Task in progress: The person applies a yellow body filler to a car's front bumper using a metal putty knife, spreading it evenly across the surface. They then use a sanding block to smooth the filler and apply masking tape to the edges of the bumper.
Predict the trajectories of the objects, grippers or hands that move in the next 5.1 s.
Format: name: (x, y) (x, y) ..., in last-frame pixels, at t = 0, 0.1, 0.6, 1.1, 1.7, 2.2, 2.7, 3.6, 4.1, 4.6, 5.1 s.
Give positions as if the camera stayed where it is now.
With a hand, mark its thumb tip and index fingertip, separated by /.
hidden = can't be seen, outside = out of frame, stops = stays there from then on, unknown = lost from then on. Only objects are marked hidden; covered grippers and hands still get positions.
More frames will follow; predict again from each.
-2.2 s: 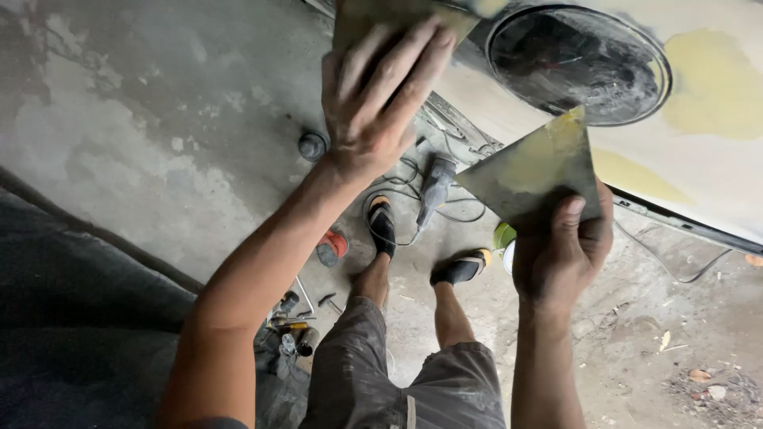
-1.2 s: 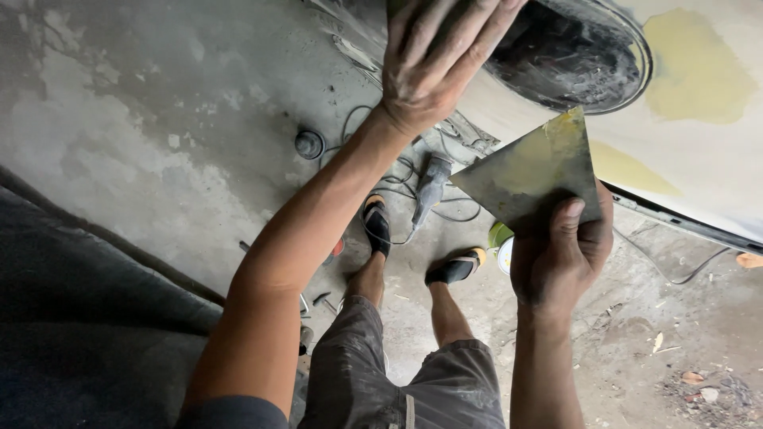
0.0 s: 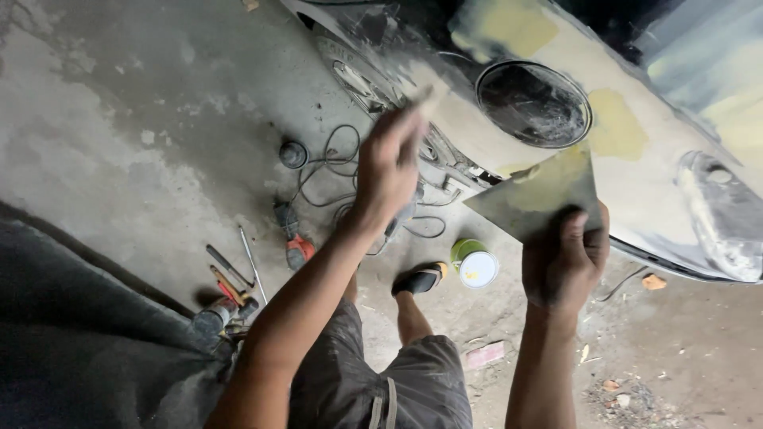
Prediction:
triangular metal putty knife with yellow filler on its tip: (548, 197) (543, 205) (478, 208) (426, 217) (456, 227) (547, 168) (559, 197) (552, 213) (543, 217) (536, 213) (537, 219)
wide metal filler spreader: (423, 100) (407, 48) (442, 168) (390, 229) (389, 207) (402, 212) (412, 179) (410, 176) (391, 155) (399, 170) (414, 174)
left hand: (422, 129)/(430, 95) (404, 76)/(401, 35) (430, 172)/(436, 147) (381, 227)/(374, 210) (383, 227)/(391, 194) (399, 203)/(387, 181) (386, 162)/(394, 167) (390, 165)/(390, 154) (379, 153)/(383, 131) (376, 157)/(386, 157) (389, 145)/(392, 149)
right hand: (583, 213)/(576, 191) (577, 224)/(569, 204) (512, 219)/(509, 202) (446, 244)/(447, 218) (495, 248)/(488, 217) (599, 187)/(604, 163) (608, 221)/(592, 218) (607, 242)/(593, 232) (591, 240)/(580, 238) (584, 238)/(575, 234) (590, 246)/(577, 242)

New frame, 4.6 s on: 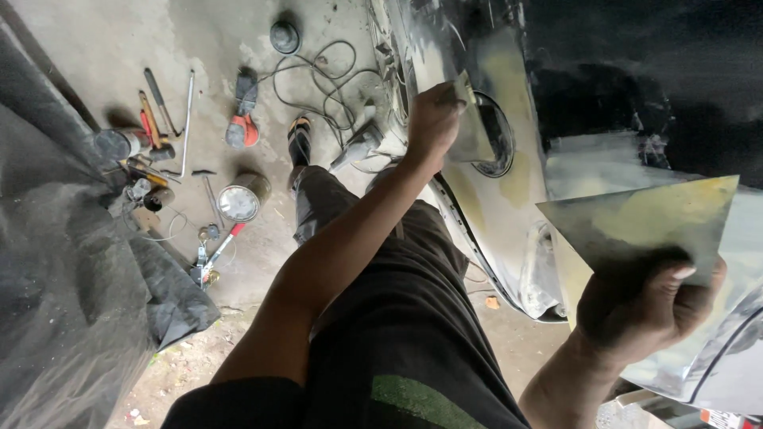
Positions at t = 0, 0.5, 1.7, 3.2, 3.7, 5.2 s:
triangular metal putty knife with yellow filler on its tip: (650, 226) (642, 231) (651, 241) (632, 256) (542, 209) (555, 300)
wide metal filler spreader: (470, 124) (478, 136) (480, 116) (490, 90) (528, 172) (519, 87)
left hand: (460, 99)/(468, 105) (477, 96)/(478, 102) (472, 87)/(474, 90) (484, 68)/(496, 62) (521, 200)/(549, 171) (500, 111)/(534, 117)
right hand: (688, 259)/(664, 253) (682, 266)/(657, 260) (680, 281)/(684, 266) (662, 296)/(641, 291) (576, 226)/(577, 203) (579, 319)/(576, 301)

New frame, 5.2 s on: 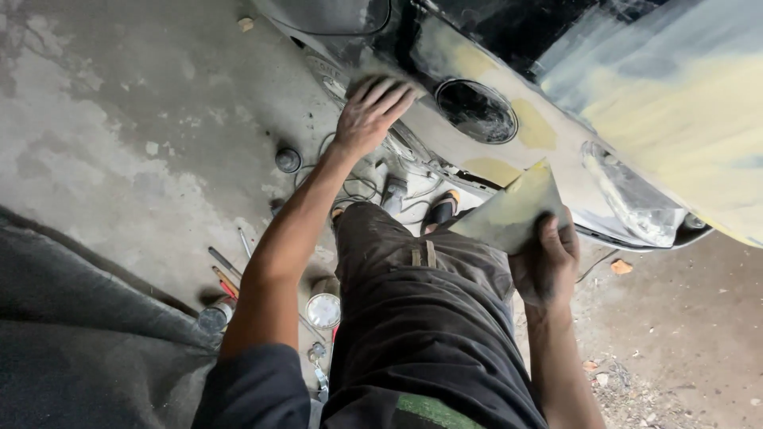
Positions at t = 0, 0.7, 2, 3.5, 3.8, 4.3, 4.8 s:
triangular metal putty knife with yellow filler on its tip: (519, 214) (554, 190) (512, 238) (574, 274) (624, 276) (630, 235) (592, 235)
wide metal filler spreader: (384, 81) (442, 187) (424, 238) (534, 292) (586, 252) (554, 218) (560, 171)
left hand: (390, 106)/(412, 90) (439, 181)/(438, 158) (419, 224)/(415, 200) (526, 281)/(547, 260) (581, 279)/(639, 266) (559, 238)/(601, 217) (600, 203)/(617, 183)
right hand: (554, 217)/(540, 202) (588, 221)/(579, 192) (532, 264)/(530, 233) (608, 286)/(592, 260) (647, 290)/(634, 257) (666, 237)/(646, 223) (629, 228)/(605, 213)

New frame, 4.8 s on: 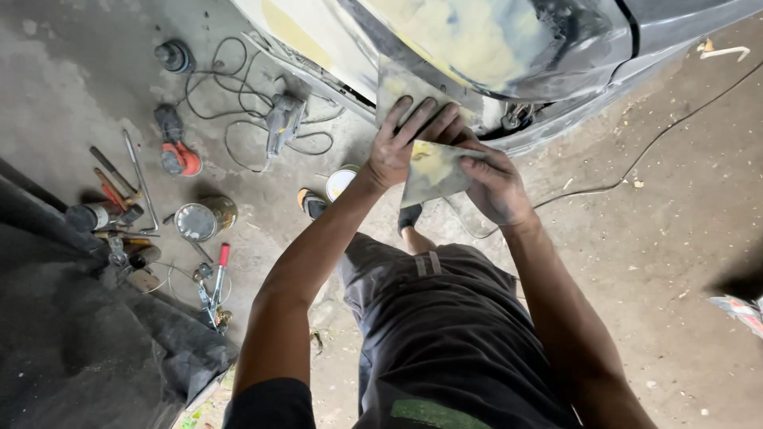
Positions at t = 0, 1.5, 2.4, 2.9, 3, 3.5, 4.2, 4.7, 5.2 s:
triangular metal putty knife with yellow filler on its tip: (435, 170) (427, 140) (410, 116) (406, 104) (404, 102) (395, 94) (389, 85) (401, 117) (492, 140)
wide metal filler spreader: (411, 98) (411, 64) (396, 38) (393, 24) (391, 20) (378, 14) (377, 6) (378, 57) (388, 29)
left hand: (451, 141)/(461, 116) (453, 127)/(466, 96) (436, 89)/(444, 54) (424, 79)/(441, 43) (423, 82)/(439, 45) (416, 77)/(430, 36) (416, 66)/(429, 24) (374, 75)/(370, 46) (390, 60)/(383, 25)
right hand: (467, 166)/(450, 149) (460, 136)/(443, 116) (444, 109)/(431, 89) (439, 98)/(426, 79) (438, 94)/(425, 77) (428, 86)/(418, 68) (424, 77)/(412, 65) (436, 109)/(419, 99) (526, 132)/(512, 115)

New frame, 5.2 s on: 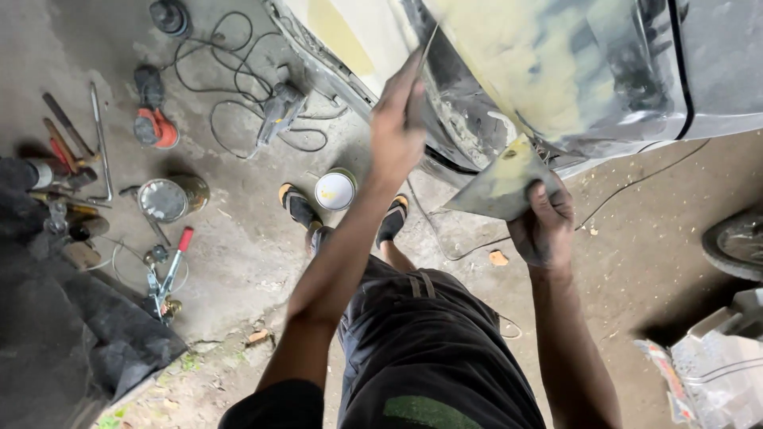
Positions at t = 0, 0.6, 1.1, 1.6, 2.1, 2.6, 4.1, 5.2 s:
triangular metal putty knife with yellow filler on its tip: (507, 185) (608, 232) (572, 216) (559, 210) (553, 205) (557, 206) (581, 215) (577, 213)
wide metal filler spreader: (424, 60) (511, 113) (527, 179) (414, 34) (512, 168) (409, 32) (408, 26) (402, 21)
left hand: (420, 90)/(421, 56) (521, 136)/(510, 104) (511, 202)/(511, 183) (418, 58)/(412, 22) (500, 189)/(505, 164) (408, 66)/(406, 31) (412, 55)/(410, 10) (405, 62)/(407, 16)
right hand: (541, 185)/(528, 165) (649, 243)/(632, 216) (611, 222)/(601, 201) (598, 215)/(585, 190) (588, 210)/(575, 192) (592, 208)/(579, 191) (617, 221)/(603, 202) (616, 217)/(602, 199)

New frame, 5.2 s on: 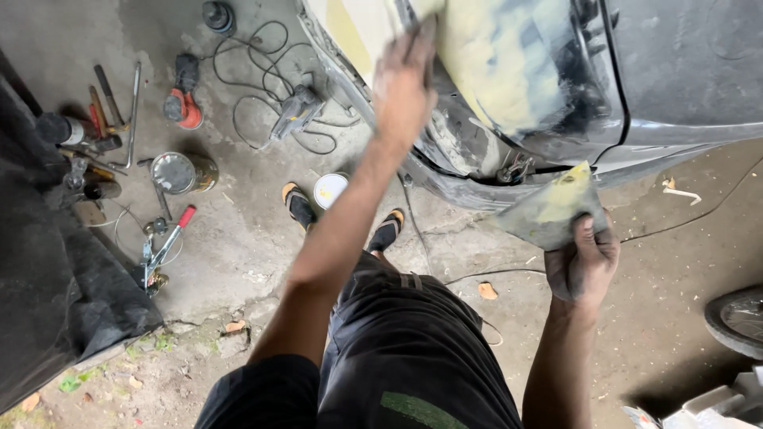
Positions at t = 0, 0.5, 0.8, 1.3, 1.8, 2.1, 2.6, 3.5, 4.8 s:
triangular metal putty knife with yellow filler on its tip: (554, 211) (544, 199) (551, 208) (530, 195) (549, 214) (558, 217) (541, 218) (540, 208) (453, 188)
wide metal filler spreader: (424, 19) (501, 188) (418, 27) (493, 184) (457, 84) (439, 48) (464, 149) (502, 190) (443, 129)
left hand: (422, 57)/(429, 14) (499, 203)/(514, 178) (418, 56)/(422, 19) (484, 201)/(500, 177) (430, 111)/(450, 82) (438, 84)/(434, 59) (458, 173)/(464, 148) (494, 213)/(509, 194) (435, 177)/(455, 160)
right hand: (589, 217)/(579, 200) (577, 208)/(569, 188) (585, 215)/(577, 196) (561, 204)/(555, 185) (579, 219)/(572, 201) (587, 225)/(579, 207) (572, 226)/(565, 211) (572, 215)/(564, 201) (475, 190)/(469, 160)

